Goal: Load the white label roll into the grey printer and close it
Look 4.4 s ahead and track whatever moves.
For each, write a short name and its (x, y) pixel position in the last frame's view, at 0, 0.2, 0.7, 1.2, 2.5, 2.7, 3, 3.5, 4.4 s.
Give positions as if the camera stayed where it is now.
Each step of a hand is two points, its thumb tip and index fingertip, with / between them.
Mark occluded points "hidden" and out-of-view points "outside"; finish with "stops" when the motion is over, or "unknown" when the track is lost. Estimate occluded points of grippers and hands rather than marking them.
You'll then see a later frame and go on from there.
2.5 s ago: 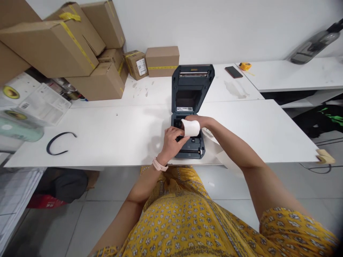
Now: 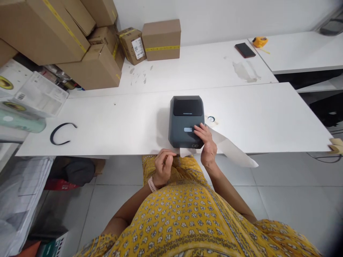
grey label printer: (186, 123) (186, 123) (186, 123) (187, 123) (188, 102) stops
small white paper roll: (185, 124) (185, 124) (185, 124) (185, 124) (185, 124) (185, 124) (184, 124) (184, 123) (235, 100)
left hand: (174, 153)/(176, 153) (189, 149)/(186, 159) (182, 151)/(181, 162) (167, 141)/(167, 128) (171, 138)/(169, 130) (169, 135)/(168, 128) (177, 122)/(170, 109) (173, 123)/(171, 108) (172, 123)/(170, 108)
right hand: (207, 143)/(192, 132) (204, 143)/(191, 132) (194, 138)/(187, 130) (201, 143)/(203, 127) (212, 54)/(204, 68) (217, 73)/(213, 77) (184, 118)/(183, 122) (185, 122)/(180, 121) (235, 100)/(233, 98)

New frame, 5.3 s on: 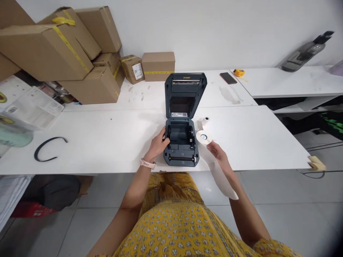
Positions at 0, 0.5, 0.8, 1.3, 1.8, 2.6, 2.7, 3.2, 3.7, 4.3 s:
grey label printer: (182, 120) (183, 120) (184, 119) (184, 119) (183, 119) (182, 140) stops
large white label roll: (204, 138) (191, 136) (183, 134) (179, 134) (180, 135) hidden hidden hidden hidden hidden
left hand: (169, 139)/(167, 124) (168, 139)/(167, 125) (169, 139)/(167, 125) (170, 138)/(167, 126) (170, 137)/(167, 126) (161, 157)/(163, 153) (164, 165)/(167, 164) (178, 176)/(172, 185) (167, 151)/(163, 146) (176, 153)/(176, 150)

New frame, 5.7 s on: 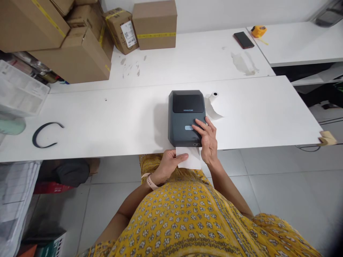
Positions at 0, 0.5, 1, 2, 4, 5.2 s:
grey label printer: (186, 119) (186, 119) (186, 119) (189, 118) (188, 96) (187, 96)
large white label roll: hidden hidden hidden hidden (247, 118) (222, 123)
left hand: (190, 155)/(188, 160) (171, 141)/(170, 143) (191, 143)/(188, 127) (173, 142)/(166, 120) (169, 124)/(168, 121) (170, 120)/(165, 101)
right hand: (204, 138)/(191, 126) (193, 138)/(187, 129) (191, 136)/(187, 131) (212, 138)/(213, 115) (233, 125)/(241, 102) (209, 103)/(207, 94)

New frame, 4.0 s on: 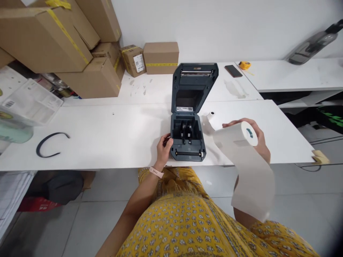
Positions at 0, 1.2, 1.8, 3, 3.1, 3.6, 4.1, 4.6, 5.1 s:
grey label printer: (189, 114) (188, 113) (188, 114) (190, 116) (190, 116) (188, 116) (190, 135) stops
small white paper roll: (211, 116) (212, 115) (190, 133) (188, 131) (190, 135) (186, 135) stops
large white label roll: (241, 136) (220, 139) stops
left hand: (172, 138)/(171, 135) (172, 134)/(169, 117) (174, 134)/(170, 121) (186, 140)/(187, 134) (189, 142)/(187, 141) (192, 160)/(193, 162) (183, 164)/(187, 164) (187, 164)/(185, 149) (190, 164)/(186, 151)
right hand: (230, 141)/(235, 122) (208, 120)/(206, 112) (188, 138)/(179, 127) (185, 135)/(185, 133) (188, 134)/(189, 134) (229, 45)/(201, 63) (202, 153)/(193, 141) (200, 150)/(205, 138) (199, 151)/(202, 138)

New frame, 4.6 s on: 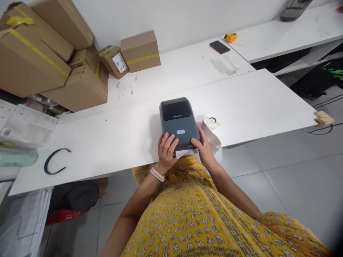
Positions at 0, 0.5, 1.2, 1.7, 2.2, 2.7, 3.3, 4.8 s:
grey label printer: (178, 125) (179, 124) (179, 125) (179, 125) (179, 125) (176, 115) (176, 106) (172, 105)
small white paper roll: (177, 126) (177, 126) (177, 126) (177, 126) (177, 126) (177, 126) (177, 126) (202, 90)
left hand: (182, 154)/(178, 140) (186, 153)/(179, 141) (189, 151)/(186, 155) (182, 152)/(183, 158) (160, 141)/(159, 131) (157, 119)/(153, 112) (169, 125)/(162, 118) (161, 129)/(159, 122)
right hand: (191, 138)/(196, 125) (191, 139)/(194, 126) (191, 141)/(183, 132) (189, 141)/(181, 132) (186, 146)/(189, 124) (190, 80)/(187, 49) (181, 70)/(173, 69) (200, 96)/(201, 86)

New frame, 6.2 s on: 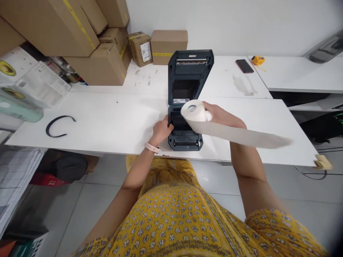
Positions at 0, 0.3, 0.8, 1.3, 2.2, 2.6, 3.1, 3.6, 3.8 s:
grey label printer: (187, 104) (187, 103) (187, 103) (187, 103) (187, 104) (187, 103) (186, 104) (186, 119) (187, 125)
large white label roll: (195, 112) (184, 111) (184, 113) (181, 117) (182, 119) (184, 121) (184, 121) hidden hidden
left hand: (170, 125)/(170, 117) (170, 125)/(170, 116) (170, 125)/(170, 118) (169, 125)/(170, 119) (170, 125)/(170, 117) (170, 125)/(169, 115) (172, 123)/(169, 118) (155, 120)/(154, 115) (167, 125)/(160, 117)
right hand: (193, 126)/(189, 111) (187, 122)/(185, 108) (189, 121)/(185, 108) (187, 124)/(183, 112) (184, 125)/(184, 114) (199, 84)/(197, 78) (208, 46)/(197, 39) (209, 108)/(200, 100) (199, 136)/(206, 119)

